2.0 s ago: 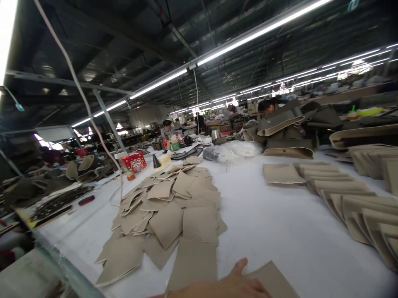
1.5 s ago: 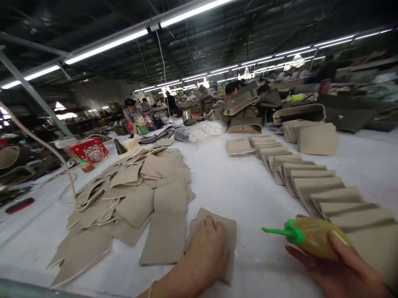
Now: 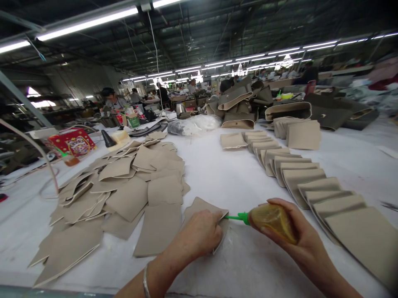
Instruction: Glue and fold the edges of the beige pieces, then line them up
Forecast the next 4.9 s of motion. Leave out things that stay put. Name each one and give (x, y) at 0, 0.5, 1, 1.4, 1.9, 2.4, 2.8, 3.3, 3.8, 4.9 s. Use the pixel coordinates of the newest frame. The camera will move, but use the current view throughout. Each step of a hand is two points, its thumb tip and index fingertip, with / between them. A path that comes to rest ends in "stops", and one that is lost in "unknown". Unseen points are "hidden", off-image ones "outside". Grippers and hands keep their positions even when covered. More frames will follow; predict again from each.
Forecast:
glue bottle with green nozzle: (269, 221) (270, 222) (273, 219) (274, 219) (273, 223) (272, 243) (272, 242) (273, 253) (276, 246) (274, 238)
left hand: (215, 227)/(227, 215) (217, 228)/(222, 228) (218, 228)/(222, 229) (217, 228)/(224, 225) (219, 228)/(226, 221) (219, 229)/(225, 216) stops
right hand: (265, 223)/(270, 204) (264, 223)/(270, 204) (266, 220)/(271, 202) (267, 220)/(272, 203) (268, 225)/(273, 208) (269, 239)/(269, 218) (269, 247)/(269, 224) (270, 253)/(268, 226) (270, 254)/(269, 227) (271, 241)/(274, 222)

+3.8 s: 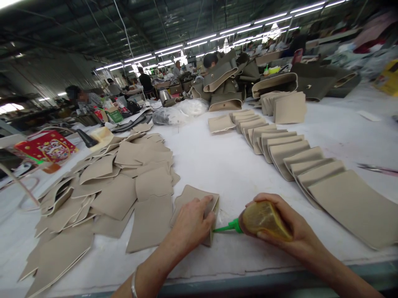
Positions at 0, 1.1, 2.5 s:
right hand: (256, 229)/(255, 204) (257, 217)/(260, 198) (258, 216)/(261, 197)

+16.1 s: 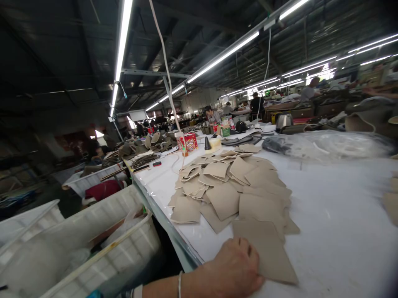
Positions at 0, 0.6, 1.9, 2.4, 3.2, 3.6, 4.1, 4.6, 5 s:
beige square piece: (264, 248) (275, 259) (300, 282) (304, 282) (305, 285) stops
left hand: (266, 282)/(253, 257) (288, 286)/(300, 296) outside outside outside outside outside outside outside

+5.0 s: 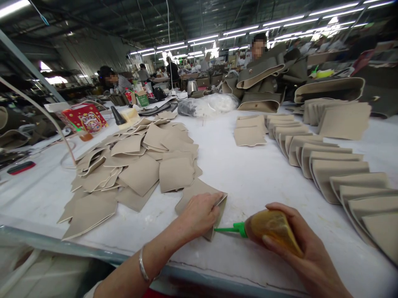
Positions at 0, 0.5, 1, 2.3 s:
glue bottle with green nozzle: (270, 231) (269, 231) (270, 232) (273, 217)
right hand: (264, 231)/(268, 211) (264, 233)/(269, 212) (264, 233)/(269, 212) (271, 214)/(272, 196)

